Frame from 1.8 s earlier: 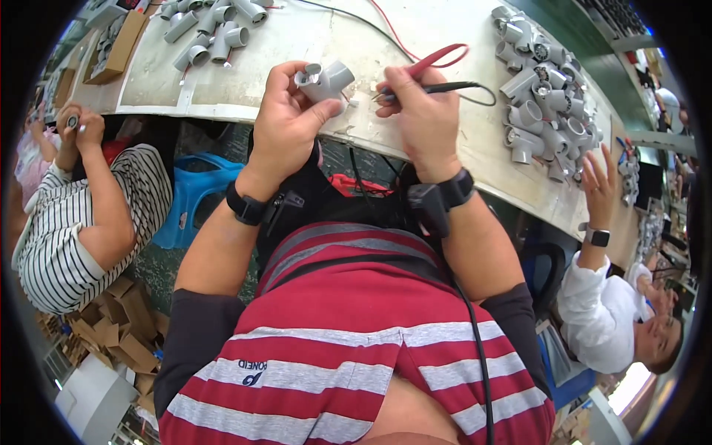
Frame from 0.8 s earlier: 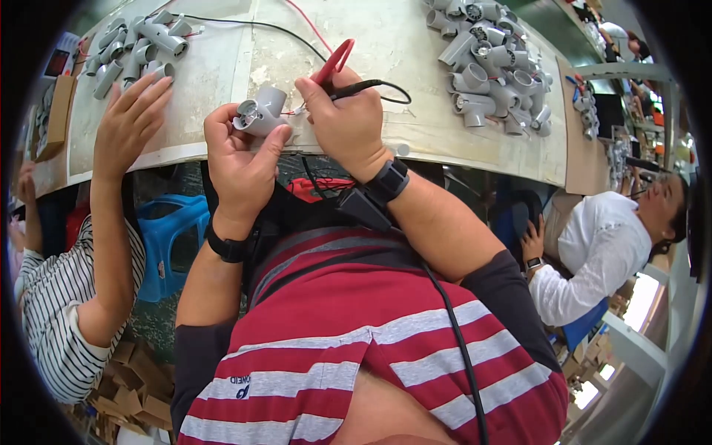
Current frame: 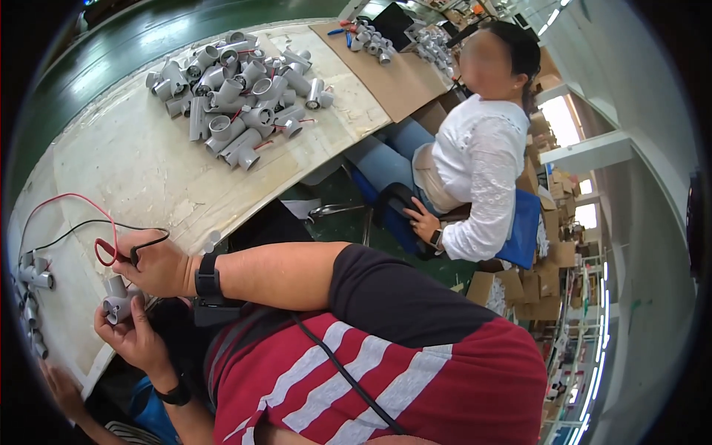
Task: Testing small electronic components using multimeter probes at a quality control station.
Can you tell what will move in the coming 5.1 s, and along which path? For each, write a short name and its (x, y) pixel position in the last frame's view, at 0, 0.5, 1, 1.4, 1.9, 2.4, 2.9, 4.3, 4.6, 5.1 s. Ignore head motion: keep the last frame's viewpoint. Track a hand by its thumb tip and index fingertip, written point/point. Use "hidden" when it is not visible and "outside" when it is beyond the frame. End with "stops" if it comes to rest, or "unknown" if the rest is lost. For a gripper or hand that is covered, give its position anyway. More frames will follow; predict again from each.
red and black test probes: (126, 256) (118, 276) (130, 271) (141, 261) (159, 230) (185, 231) (189, 260) (157, 243) (157, 224) (168, 226)
gray T-shaped wired housing: (117, 300) (113, 316) (117, 314) (121, 308) (43, 327) (53, 353) stops
left hand: (130, 304)/(106, 299) (114, 323)/(94, 317) (128, 331)/(100, 326) (126, 329)/(95, 318) unknown
right hand: (121, 269)/(125, 260) (112, 288)/(109, 277) (121, 288)/(127, 287) (123, 280)/(130, 279) (143, 253)/(152, 262) (192, 265)/(184, 252) (214, 306)/(197, 311) (156, 275)/(158, 268) (151, 254)/(155, 251) (156, 259)/(155, 252)

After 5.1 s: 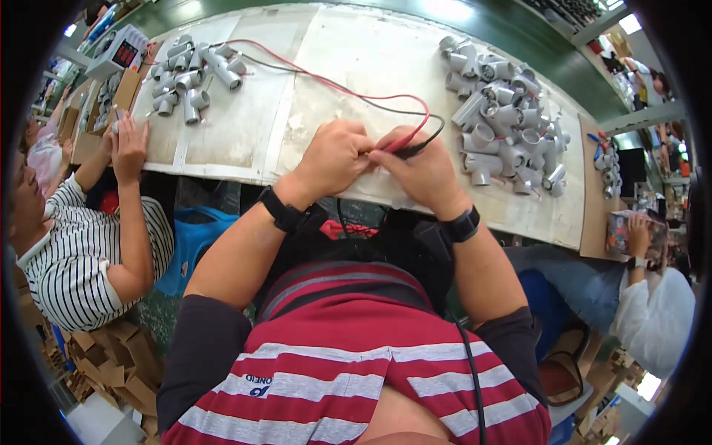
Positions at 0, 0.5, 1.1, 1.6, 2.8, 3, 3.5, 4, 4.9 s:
red and black test probes: (403, 146) (407, 165) (432, 159) (433, 144) (451, 144) (457, 139) (402, 125) (392, 115) (348, 118)
gray T-shaped wired housing: hidden hidden hidden hidden (365, 59) (304, 147) (298, 145) (307, 161) (303, 164)
left hand: (375, 159)/(374, 154) (378, 178)/(368, 174) (385, 175)/(383, 168) (369, 142)/(375, 122) (386, 75)/(377, 40) (305, 154)/(313, 114) (305, 164)/(299, 132) (303, 140)/(309, 139) (306, 163)/(308, 151)
right hand: (376, 154)/(379, 149) (372, 174)/(375, 171) (396, 164)/(399, 153) (404, 143)/(406, 137) (419, 140)/(418, 142) (427, 138)/(421, 140) (380, 118)/(375, 119) (368, 108)/(363, 111) (317, 124)/(322, 126)

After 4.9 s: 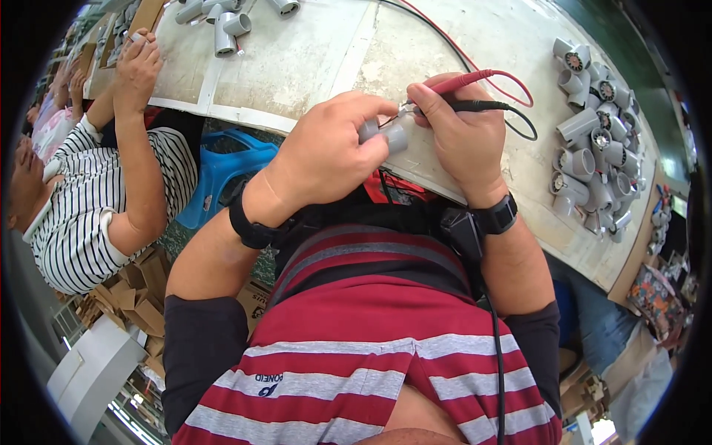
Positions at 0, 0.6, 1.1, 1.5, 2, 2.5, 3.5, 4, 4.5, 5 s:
red and black test probes: (458, 95) (471, 99) (461, 90) (448, 92) (440, 99) (451, 104) (472, 110) (475, 110) (493, 111) (495, 103)
gray T-shaped wired housing: (384, 136) (384, 140) (380, 133) (382, 130) (379, 131) (384, 141) (394, 134) (392, 137) (405, 133) (178, 69)
left hand: (389, 137)/(392, 119) (398, 156)/(396, 120) (395, 148)/(388, 118) (392, 147)/(389, 111) (395, 148)/(385, 119) (390, 161)/(382, 128) (401, 159)/(396, 111) (401, 160)/(394, 114) (406, 162)/(403, 116) (199, 57)/(178, 53)
right hand: (414, 89)/(419, 91) (426, 88)/(433, 86) (423, 78)/(426, 80) (410, 85)/(415, 84) (401, 94)/(409, 92) (424, 89)/(422, 94) (436, 96)/(435, 100) (436, 96)/(434, 100) (455, 95)/(450, 101) (474, 84)/(463, 90)

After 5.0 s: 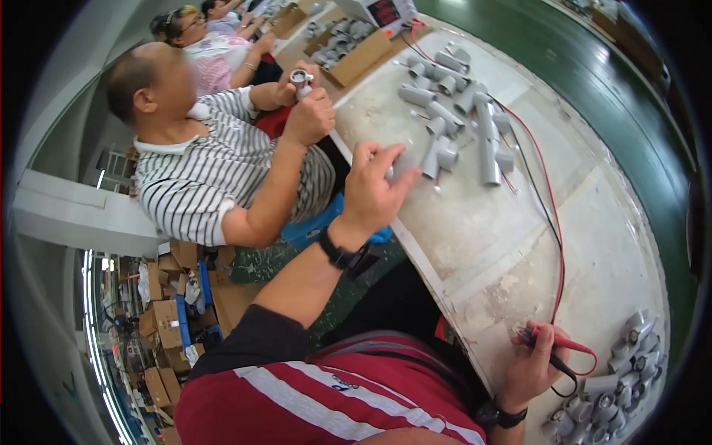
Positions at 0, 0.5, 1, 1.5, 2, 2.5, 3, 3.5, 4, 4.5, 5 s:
red and black test probes: (553, 347) (546, 375) (541, 323) (546, 351) (552, 327) (565, 337) (548, 327) (543, 324) (542, 324) (540, 322) (536, 329)
gray T-shaped wired housing: (398, 165) (473, 159) hidden hidden hidden hidden hidden hidden hidden hidden hidden
gray T-shaped wired housing: hidden hidden hidden (659, 348) (505, 296) (519, 319) (506, 304) (499, 316) (494, 310) (489, 322) (481, 329)
left hand: (419, 173)/(405, 150) (487, 173)/(478, 140) (628, 301)/(650, 304) (642, 319)/(655, 308) (502, 294)/(517, 246) (514, 323)/(532, 273) (505, 306)/(511, 261) (502, 316)/(511, 273) (494, 313)/(504, 280) (492, 321)/(502, 283) (488, 318)/(496, 284)
right hand: (552, 329)/(544, 327) (540, 348)/(539, 350) (528, 311)/(526, 317) (536, 332)/(534, 336) (543, 312)/(539, 315) (570, 320)/(565, 312) (539, 310)/(536, 307) (531, 306)/(532, 306) (524, 306)/(527, 305) (524, 304)/(528, 304) (523, 309)/(524, 309)

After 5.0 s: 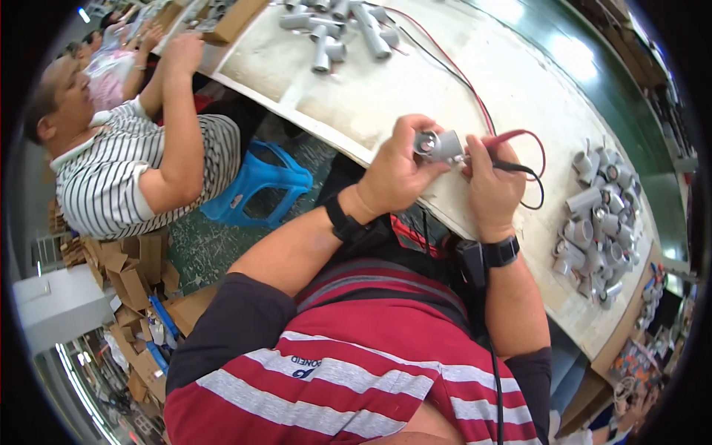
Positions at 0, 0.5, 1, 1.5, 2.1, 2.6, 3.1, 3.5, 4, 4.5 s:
red and black test probes: (495, 154) (535, 178) (533, 169) (550, 223) (551, 238) (538, 227) (535, 206) (511, 174) (507, 165) (499, 165)
gray T-shaped wired housing: (437, 147) (409, 103) (411, 38) (346, 56) stops
gray T-shaped wired housing: hidden hidden hidden (593, 161) (520, 116) (465, 166) (437, 148) (440, 146) (446, 141) (444, 149)
left hand: (440, 165)/(430, 120) (413, 121)/(399, 82) (413, 64)/(417, 31) (579, 167)/(595, 156) (518, 100)/(516, 117) (452, 176)/(474, 144) (447, 171)/(442, 127) (454, 163)/(442, 129) (452, 163)/(442, 136) (447, 170)/(437, 143)
right hand: (470, 138)/(472, 141) (524, 154)/(513, 157) (519, 147)/(511, 148) (535, 206)/(525, 211) (542, 221)/(533, 222) (534, 211)/(526, 211) (532, 187)/(524, 189) (501, 157)/(494, 158) (488, 150)/(484, 155) (481, 148)/(478, 153)

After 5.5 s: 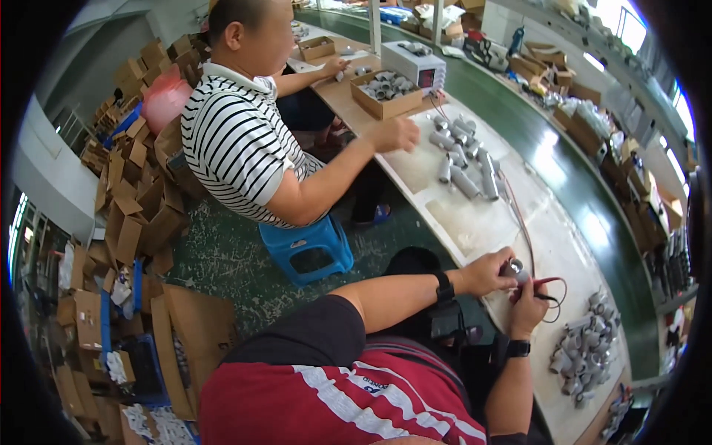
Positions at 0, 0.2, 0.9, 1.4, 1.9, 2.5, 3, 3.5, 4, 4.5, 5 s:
red and black test probes: (534, 289) (533, 296) (542, 287) (545, 309) (545, 310) (552, 297) (541, 278) (534, 279) (534, 273) (537, 281) (536, 285)
gray T-shaped wired housing: (515, 273) (514, 278) (521, 269) (502, 229) (483, 194) stops
gray T-shaped wired housing: (576, 315) (576, 315) (576, 315) (576, 315) (579, 303) (510, 271) (508, 272) (503, 280) (502, 277) (503, 285) (503, 288)
left hand: (513, 283)/(513, 263) (512, 289)/(515, 270) (519, 274)/(523, 258) (558, 254)/(563, 240) (573, 308)/(575, 300) (505, 273)/(517, 264) (500, 275)/(512, 270) (495, 278)/(512, 279) (492, 276)/(509, 274) (491, 283)/(508, 281) (492, 286)/(506, 285)
right hand: (530, 277)/(526, 282) (529, 283)/(524, 288) (533, 274)/(528, 277) (538, 301)/(533, 305) (537, 303)/(533, 308) (550, 284)/(544, 284) (530, 266)/(527, 270) (525, 266)/(523, 271) (525, 262)/(523, 266) (530, 268)/(527, 272) (529, 273)/(527, 276)

